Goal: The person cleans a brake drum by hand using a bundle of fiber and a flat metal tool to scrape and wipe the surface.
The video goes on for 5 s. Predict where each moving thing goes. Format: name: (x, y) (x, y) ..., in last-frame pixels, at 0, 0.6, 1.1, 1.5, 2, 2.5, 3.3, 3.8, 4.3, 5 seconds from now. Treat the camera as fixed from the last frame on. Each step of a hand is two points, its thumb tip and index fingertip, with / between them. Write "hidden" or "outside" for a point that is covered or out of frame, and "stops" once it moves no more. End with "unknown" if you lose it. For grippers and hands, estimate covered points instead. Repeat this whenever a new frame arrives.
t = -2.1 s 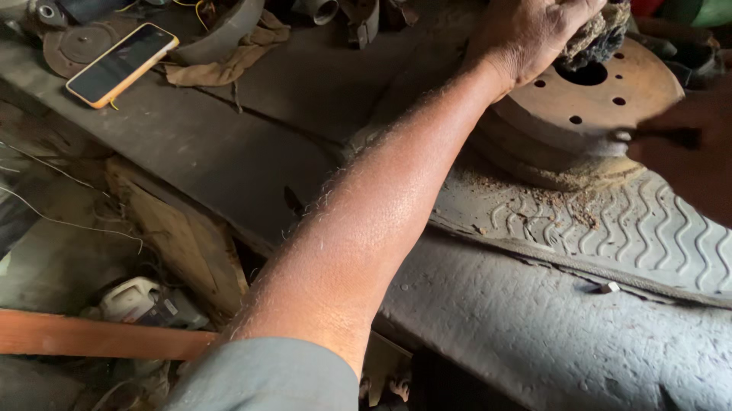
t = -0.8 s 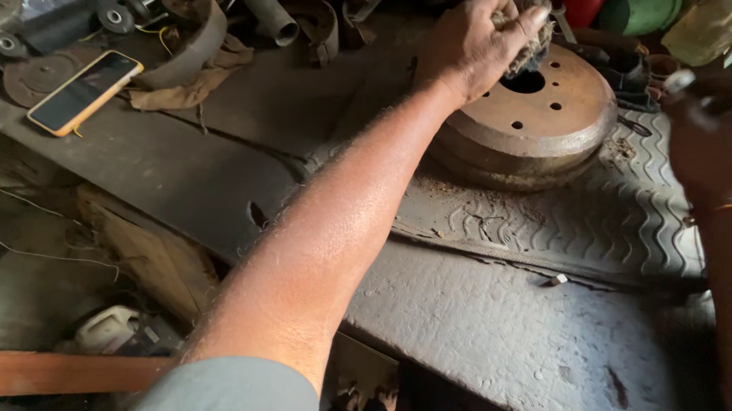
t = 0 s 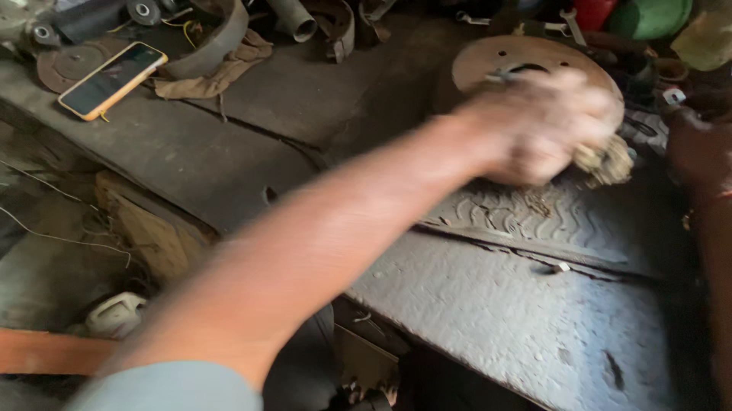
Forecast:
bundle of dirty fiber: (589, 151) (479, 61) (482, 59) (484, 58) (485, 57) (487, 54) (484, 57) stops
long flat metal scraper blade: (684, 103) (674, 82) (671, 115) (669, 121) (683, 111) (676, 111) (682, 158) (687, 189) (695, 164) (665, 98)
left hand: (561, 129)/(561, 145) (481, 43)/(458, 54) (484, 52)/(465, 55) stops
right hand: (666, 110)/(672, 104) (660, 97)/(658, 92) (636, 118)/(641, 121) (646, 119)/(654, 131) (649, 117)/(656, 128) (651, 119)/(656, 126) (625, 115)/(631, 117) (641, 115)/(645, 116) (645, 115)/(648, 116) (645, 107)/(645, 106)

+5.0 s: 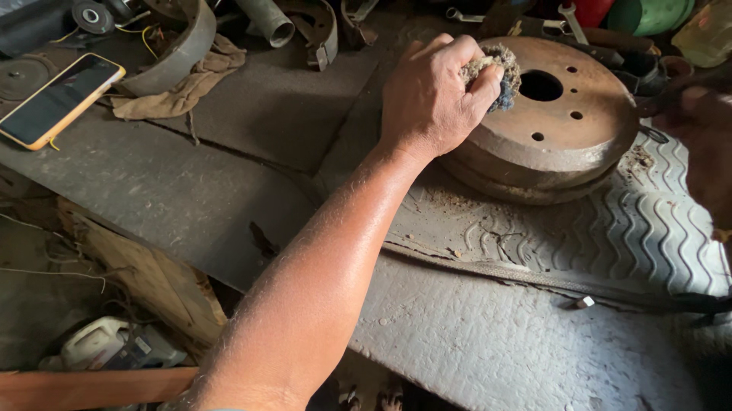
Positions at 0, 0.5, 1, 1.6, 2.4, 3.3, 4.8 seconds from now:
bundle of dirty fiber: (491, 74) (489, 72) (410, 42) (339, 72) (308, 110) (303, 108) (305, 103)
long flat metal scraper blade: (675, 103) (680, 101) (654, 115) (672, 99) (682, 98) (680, 109) (680, 129)
left hand: (495, 65)/(473, 72) (496, 59)/(472, 68) (411, 27)/(405, 28) (370, 37)/(368, 42) (368, 75)/(363, 70) (371, 72)/(367, 68) (372, 72)/(369, 66)
right hand: (654, 113)/(653, 111) (659, 127)/(657, 123) (651, 130)/(645, 123) (657, 124)/(649, 115) (669, 134)/(668, 126) (672, 135)/(667, 127) (649, 138)/(634, 136)

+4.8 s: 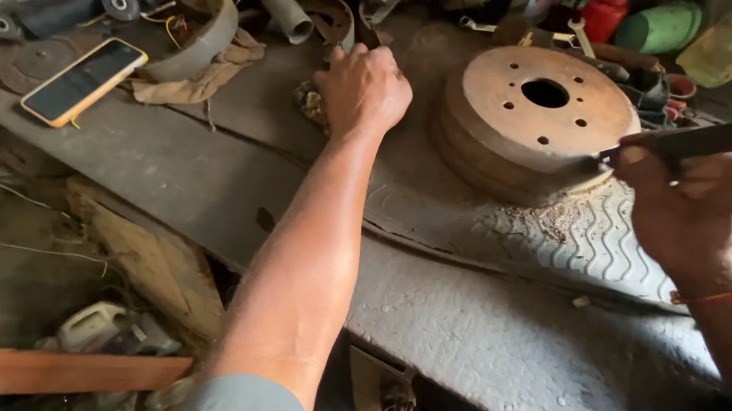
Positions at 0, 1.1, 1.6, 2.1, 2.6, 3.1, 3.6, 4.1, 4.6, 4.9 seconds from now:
long flat metal scraper blade: (675, 143) (682, 129) (685, 137) (677, 143) (699, 158) (687, 149) (656, 153) (662, 152) (639, 149) (641, 147)
right hand: (645, 149)/(632, 148) (648, 143)/(642, 137) (643, 157)/(640, 148) (667, 151)/(653, 154) (676, 160)/(668, 163) (662, 156)/(650, 163) (632, 160)/(620, 159) (642, 152)/(624, 156) (610, 158)/(593, 161) (604, 148)/(589, 150)

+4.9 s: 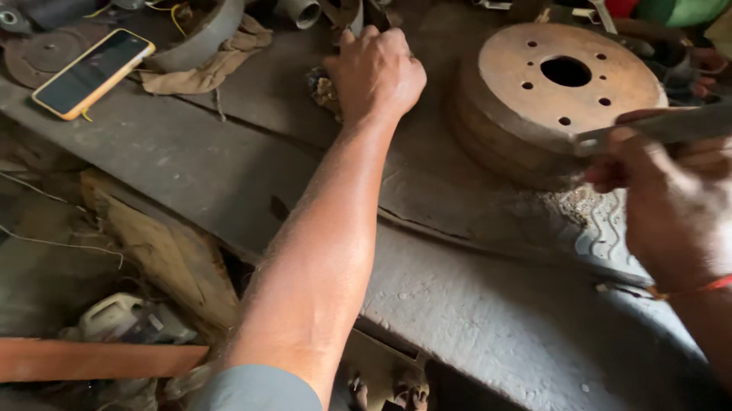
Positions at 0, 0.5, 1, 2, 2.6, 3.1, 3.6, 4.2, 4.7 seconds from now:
bundle of dirty fiber: (329, 86) (326, 86) (330, 85) (356, 81) stops
long flat metal scraper blade: (666, 129) (700, 128) (707, 122) outside outside (652, 281) (704, 257) (698, 256) (686, 167)
left hand: (402, 55)/(397, 50) (399, 57)/(396, 53) (402, 59)/(398, 55) (582, 35)/(559, 8) (600, 104)/(588, 42) (594, 85)/(574, 52) (594, 82)/(571, 71) (593, 80)/(573, 59) (585, 83)/(565, 62)
right hand: (626, 130)/(609, 133) (697, 181)/(691, 181) (705, 146)/(688, 147) (710, 124)/(708, 124) (713, 124)/(713, 118) (623, 174)/(631, 174) (633, 161)/(639, 162) (635, 153)/(646, 148) (640, 153)/(653, 154)

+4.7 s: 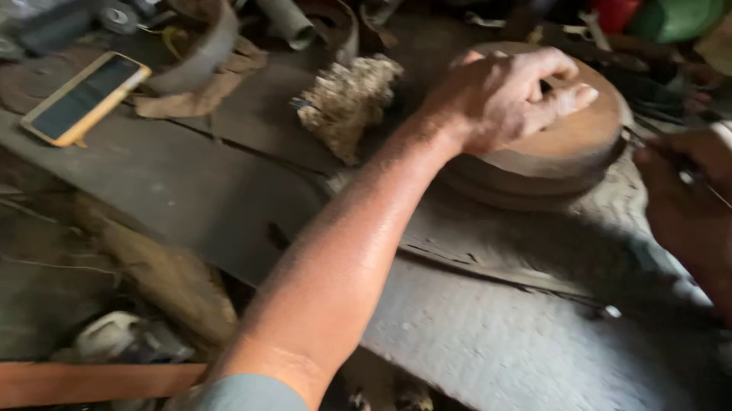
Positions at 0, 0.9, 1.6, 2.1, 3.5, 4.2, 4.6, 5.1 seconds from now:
long flat metal scraper blade: (692, 179) (656, 144) (673, 156) (702, 151) (707, 167) (696, 165) (662, 168) outside
left hand: (585, 98)/(565, 75) (593, 103)/(577, 72) (593, 94)/(574, 81) (589, 94)/(571, 78) (597, 92)/(579, 71) (600, 87)/(583, 68) (613, 82)/(600, 63) (607, 91)/(587, 74)
right hand: (644, 165)/(657, 166) (642, 145)/(640, 147) (680, 156)/(673, 158) (680, 148)/(677, 147) (653, 166)/(643, 158) (631, 165)/(621, 154) (601, 179)/(593, 174) (684, 159)/(685, 150)

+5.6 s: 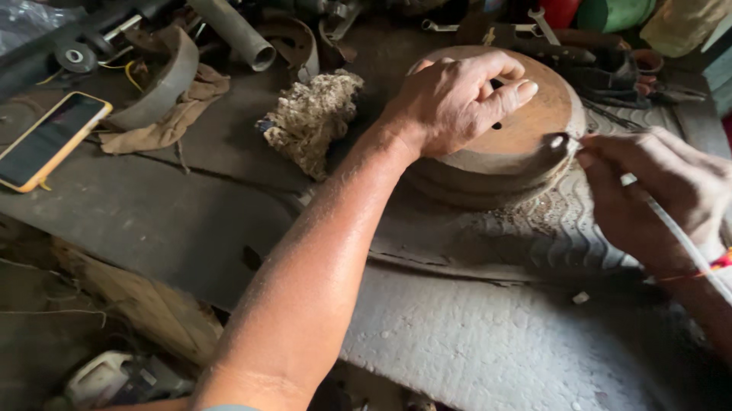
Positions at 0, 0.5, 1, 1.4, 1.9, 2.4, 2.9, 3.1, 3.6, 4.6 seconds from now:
rusty brake drum: (494, 123) (494, 123) (494, 123) (494, 123) (494, 123) (494, 123) (492, 110) (484, 105) (483, 107) (485, 115)
long flat metal scraper blade: (663, 217) (653, 183) (661, 172) (659, 158) (653, 139) (663, 149) (666, 148) (667, 147) (642, 274) (635, 282)
left hand: (532, 89)/(518, 72) (525, 92)/(511, 83) (527, 89)/(515, 71) (523, 86)/(512, 74) (521, 91)/(508, 81) (541, 96)/(522, 75) (577, 136)/(543, 68) (535, 110)/(519, 46) (538, 103)/(519, 49) (517, 47)/outside
right hand: (581, 162)/(582, 152) (585, 146)/(593, 142) (595, 142)/(603, 138) (597, 137)/(605, 135) (596, 131)/(603, 124) (601, 134)/(607, 131) (587, 122)/(596, 116) (609, 135)/(617, 129) (568, 145)/(576, 142) (561, 155)/(568, 153)

